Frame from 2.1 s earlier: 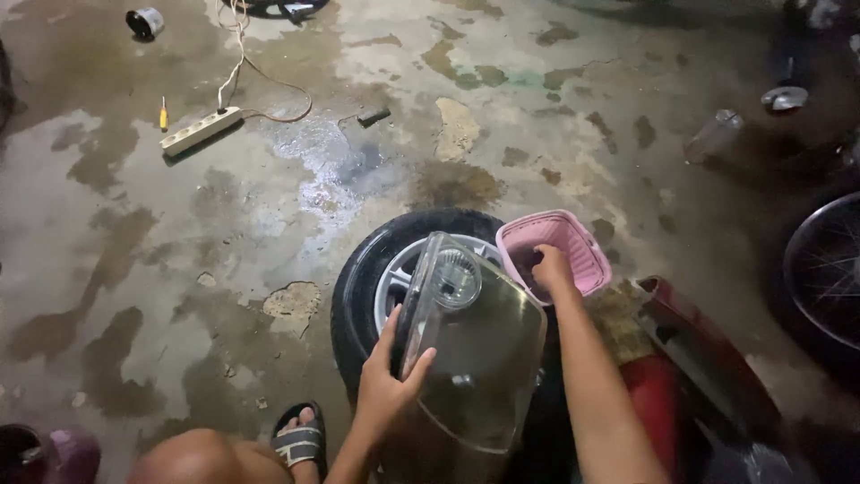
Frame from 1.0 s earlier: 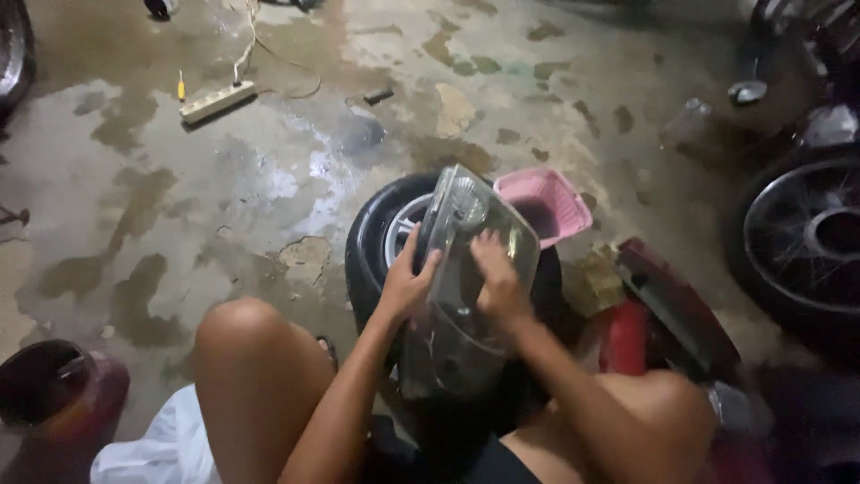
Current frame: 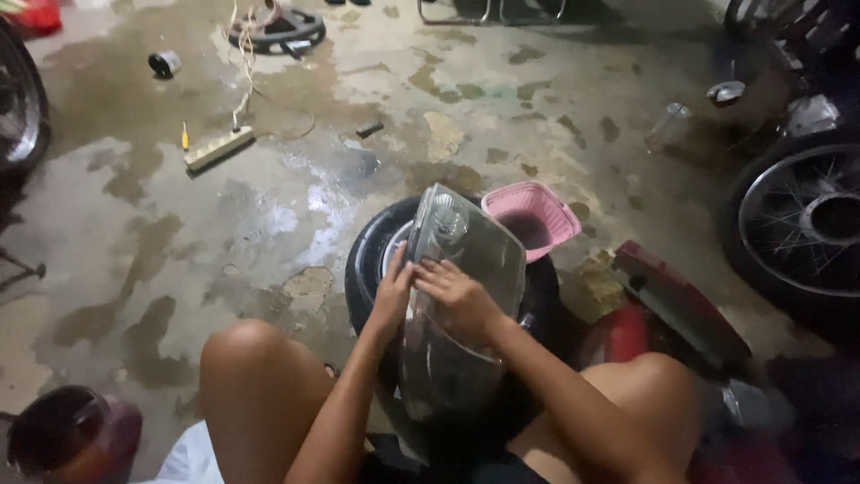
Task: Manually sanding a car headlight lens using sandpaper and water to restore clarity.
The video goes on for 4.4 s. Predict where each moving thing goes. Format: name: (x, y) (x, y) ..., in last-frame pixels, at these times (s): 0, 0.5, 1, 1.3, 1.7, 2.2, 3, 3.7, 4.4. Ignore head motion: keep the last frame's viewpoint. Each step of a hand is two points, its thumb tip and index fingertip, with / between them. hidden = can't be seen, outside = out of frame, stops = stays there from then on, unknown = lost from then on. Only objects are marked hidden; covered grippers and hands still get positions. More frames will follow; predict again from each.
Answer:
small dark piece of sandpaper: (427, 268) (448, 251) (453, 259) (461, 257) (458, 258) (430, 285) (452, 259) (416, 299) (463, 264)
left hand: (408, 261)/(403, 240) (408, 263)/(408, 244) (424, 266)/(408, 241) (437, 276)/(413, 241) (425, 267)/(412, 242) (408, 261)/(412, 242) (402, 259)/(415, 250) (394, 259)/(413, 247) (442, 279)/(416, 241)
right hand: (433, 297)/(409, 280) (451, 287)/(430, 255) (461, 280)/(437, 263) (467, 279)/(447, 259) (464, 287)/(441, 263) (428, 315)/(414, 299) (421, 315)/(435, 263) (426, 343)/(406, 309) (474, 281)/(452, 260)

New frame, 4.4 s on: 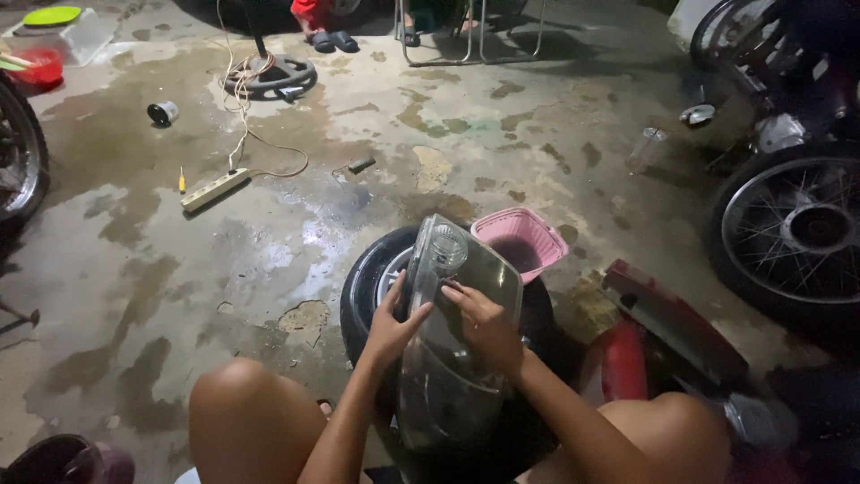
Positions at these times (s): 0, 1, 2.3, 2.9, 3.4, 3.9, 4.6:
small dark piece of sandpaper: (450, 286) (414, 322) (451, 279) (446, 278) (443, 293) (449, 284) hidden
left hand: (432, 302)/(405, 267) (399, 291)/(404, 271) (405, 288)/(402, 269) (408, 287)/(403, 268) (409, 288)/(405, 268) (408, 295)/(406, 275) (402, 293)/(404, 276)
right hand: (462, 302)/(439, 283) (426, 360)/(407, 328) (463, 313)/(442, 287) (439, 299)/(435, 283) (417, 355)/(427, 299) (424, 343)/(438, 289) (435, 330)/(444, 283)

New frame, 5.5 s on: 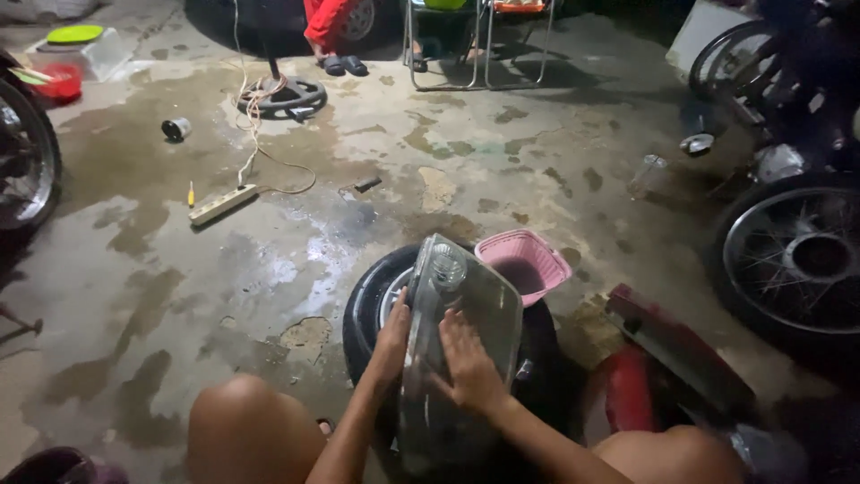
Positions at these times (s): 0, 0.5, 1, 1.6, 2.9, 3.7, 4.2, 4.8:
right hand: (427, 375)/(440, 322) (426, 395)/(427, 330) (418, 411)/(416, 355) (444, 362)/(446, 308) (485, 306)/(501, 275) (453, 331)/(474, 292) (468, 316)/(485, 279) (439, 352)/(443, 302)

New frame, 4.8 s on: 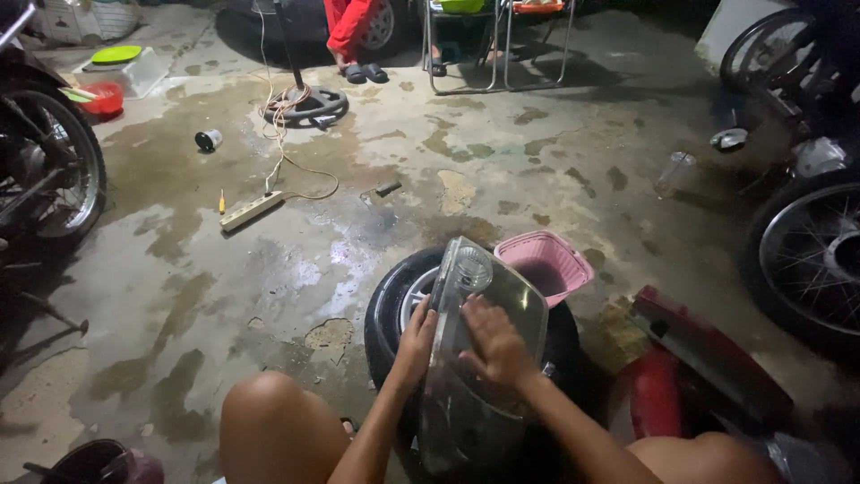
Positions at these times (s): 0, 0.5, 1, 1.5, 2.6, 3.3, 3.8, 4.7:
left hand: (437, 308)/(434, 292) (448, 316)/(429, 291) (425, 306)/(431, 292) (419, 303)/(430, 293) (435, 307)/(432, 293) (431, 308)/(431, 292) (426, 309)/(426, 294) (429, 303)/(413, 290)
right hand: (457, 355)/(462, 305) (463, 348)/(481, 303) (491, 307)/(508, 279) (461, 324)/(476, 280) (454, 282)/(457, 240) (442, 316)/(445, 259) (438, 331)/(452, 280) (505, 330)/(520, 294)

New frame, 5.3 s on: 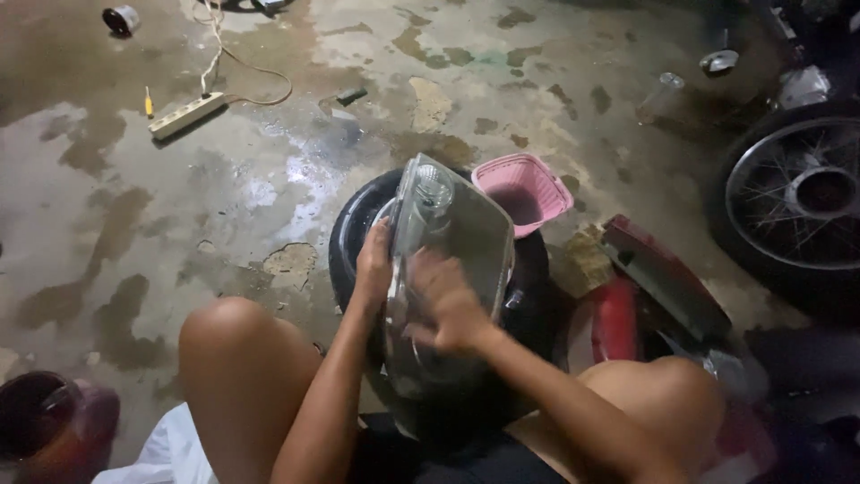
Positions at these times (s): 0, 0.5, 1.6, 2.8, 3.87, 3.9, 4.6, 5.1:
left hand: (379, 224)/(390, 215) (370, 223)/(398, 216) (388, 229)/(408, 217) (392, 223)/(410, 215) (371, 227)/(409, 224) (371, 228)/(409, 224) (373, 226)/(401, 221) (377, 218)/(403, 213)
right hand: (407, 335)/(411, 267) (444, 262)/(454, 218) (428, 317)/(408, 277) (468, 218)/(488, 190) (390, 351)/(381, 291) (393, 347)/(382, 292) (398, 346)/(393, 279) (465, 237)/(488, 197)

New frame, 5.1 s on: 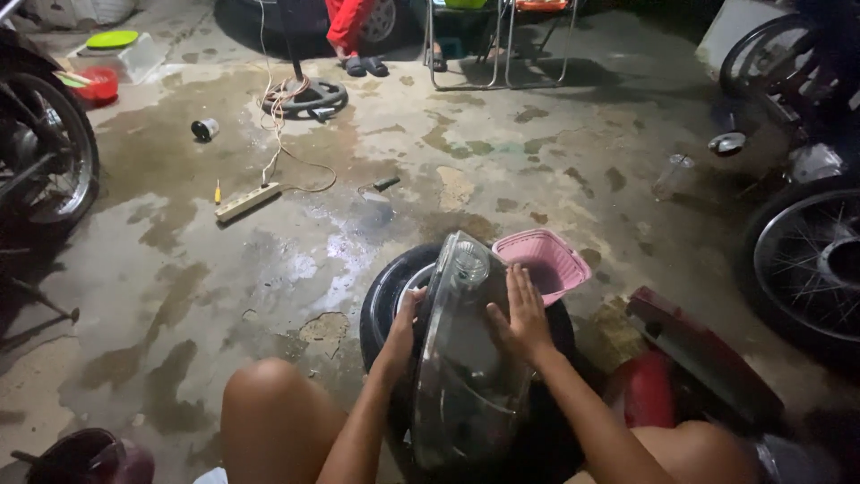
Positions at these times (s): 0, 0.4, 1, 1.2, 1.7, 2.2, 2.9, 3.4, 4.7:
left hand: (405, 289)/(428, 284) (422, 296)/(436, 285) (459, 321)/(436, 289) (457, 318)/(433, 287) stops
right hand: (487, 307)/(507, 269) (449, 362)/(444, 307) (484, 282)/(498, 246) (448, 314)/(459, 260) (462, 276)/(480, 237) (454, 284)/(463, 242) (466, 273)/(481, 238) (462, 279)/(472, 243) (447, 291)/(463, 241)

